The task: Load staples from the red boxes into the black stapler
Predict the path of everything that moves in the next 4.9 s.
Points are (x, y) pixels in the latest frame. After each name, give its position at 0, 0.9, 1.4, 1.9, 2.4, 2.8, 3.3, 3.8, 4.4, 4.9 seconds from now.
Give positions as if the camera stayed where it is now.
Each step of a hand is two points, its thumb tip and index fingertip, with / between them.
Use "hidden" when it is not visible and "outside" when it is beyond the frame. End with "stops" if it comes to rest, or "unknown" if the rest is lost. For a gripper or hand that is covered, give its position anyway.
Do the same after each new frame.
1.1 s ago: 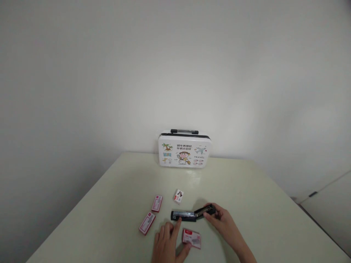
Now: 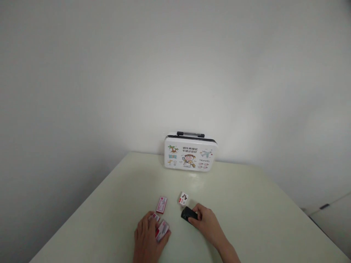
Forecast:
black stapler: (190, 215) (184, 213) (173, 224) (142, 211) stops
red staple box with staple picture: (162, 231) (174, 216) (161, 217) (147, 217) (133, 218) stops
red staple box with white label: (155, 218) hidden hidden hidden (125, 219) stops
red staple box with white label: (162, 205) (169, 198) (161, 206) (134, 199) (131, 201) stops
small white box with black and red print: (183, 199) (176, 203) (169, 209) (139, 200) stops
left hand: (164, 231)/(159, 222) (175, 214)/(173, 199) (165, 220)/(169, 205) (133, 208)/(136, 199) (179, 233)/(180, 215) (177, 233)/(179, 215) unknown
right hand: (192, 220)/(193, 217) (181, 207)/(183, 202) (173, 220)/(172, 213) (147, 208)/(149, 202) (196, 235)/(195, 219) (182, 238)/(182, 220) stops

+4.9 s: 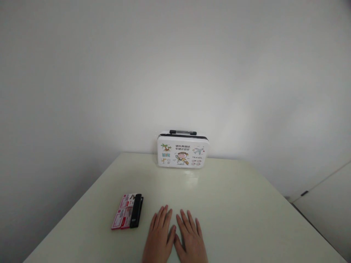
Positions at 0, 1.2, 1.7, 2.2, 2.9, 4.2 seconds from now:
black stapler: (137, 210) (137, 210) (137, 210) (137, 210) (174, 211) (185, 208)
left hand: (172, 228)/(173, 211) (172, 228)/(173, 212) (171, 228)/(173, 211) (168, 229)/(173, 216) (169, 231)/(172, 213) (136, 222)/(126, 212)
right hand: (176, 235)/(176, 216) (177, 235)/(176, 217) (178, 236)/(176, 217) (133, 212)/(149, 189) (173, 210)/(171, 207) (214, 219)/(217, 213)

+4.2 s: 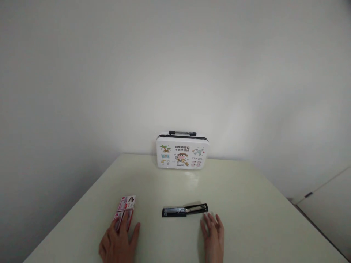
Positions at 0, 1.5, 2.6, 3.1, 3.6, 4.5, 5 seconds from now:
black stapler: (185, 210) (185, 210) (185, 210) (187, 216) stops
red staple box with staple picture: (127, 220) (172, 235) (180, 240) (176, 240) stops
left hand: (134, 225)/(124, 215) (172, 242)/(173, 227) (166, 226)/(166, 219) (172, 226)/(172, 217) (172, 227)/(172, 217) (170, 218)/(169, 222) (170, 217)/(168, 223)
right hand: (214, 222)/(217, 216) (180, 233)/(176, 236) (182, 241)/(178, 237) (175, 221)/(172, 220) (174, 219)/(170, 220) (174, 218)/(175, 218) (176, 218)/(177, 224)

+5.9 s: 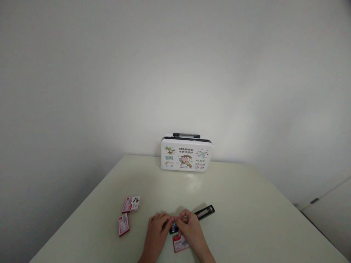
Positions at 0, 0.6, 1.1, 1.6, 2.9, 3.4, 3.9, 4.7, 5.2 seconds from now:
black stapler: (192, 218) (191, 218) (191, 217) (191, 217) (190, 220) (177, 221) (193, 220) (186, 227) (186, 226)
red staple box with staple picture: (182, 243) (182, 243) (182, 243) (182, 243) (182, 243) (182, 243) (173, 235) (178, 234) hidden
red staple box with white label: (123, 224) (123, 224) (123, 224) (123, 224) (123, 224) (123, 224) (123, 224) (125, 227) (179, 233)
left hand: (174, 219)/(174, 224) (177, 227)/(176, 222) (178, 228)/(179, 226) (177, 231)/(179, 225) (176, 231)/(177, 222) (173, 226)/(173, 217) (164, 255)/(181, 228) (130, 229)/(123, 218) (189, 258)/(186, 222)
right hand: (176, 217)/(179, 221) (178, 218)/(181, 222) (178, 219)/(180, 223) (181, 221)/(180, 222) (206, 216)/(204, 207) (183, 229)/(178, 220) (190, 214)/(190, 212) (188, 223)/(185, 217) (187, 223)/(185, 218)

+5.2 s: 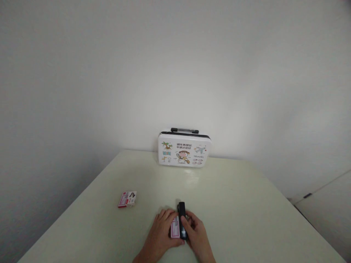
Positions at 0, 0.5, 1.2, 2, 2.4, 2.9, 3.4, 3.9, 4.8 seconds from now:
black stapler: (183, 221) (182, 221) (183, 222) (183, 222) (182, 223) (179, 223) (221, 214) (228, 212) (228, 212)
red staple box with white label: (124, 199) (126, 213) (175, 226) (175, 226) (173, 233) (171, 232) (216, 220) (223, 217) (223, 217)
small white box with black and red print: (132, 198) (132, 198) (132, 198) (167, 203) (174, 212) (171, 210) (209, 201) (216, 201) (216, 201)
left hand: (184, 251)/(182, 217) (126, 217)/(128, 203) (161, 212)/(160, 198) (169, 205)/(169, 201) (170, 212)/(173, 206) (170, 215)/(169, 221) (213, 205)/(208, 211) (179, 215)/(180, 217) (169, 233)/(171, 214)
right hand: (183, 218)/(181, 213) (184, 218)/(181, 214) (184, 218)/(181, 215) (184, 217)/(181, 215) (175, 250)/(180, 214) (176, 247)/(176, 216) (216, 231)/(213, 214) (227, 228)/(224, 218) (176, 234)/(175, 215)

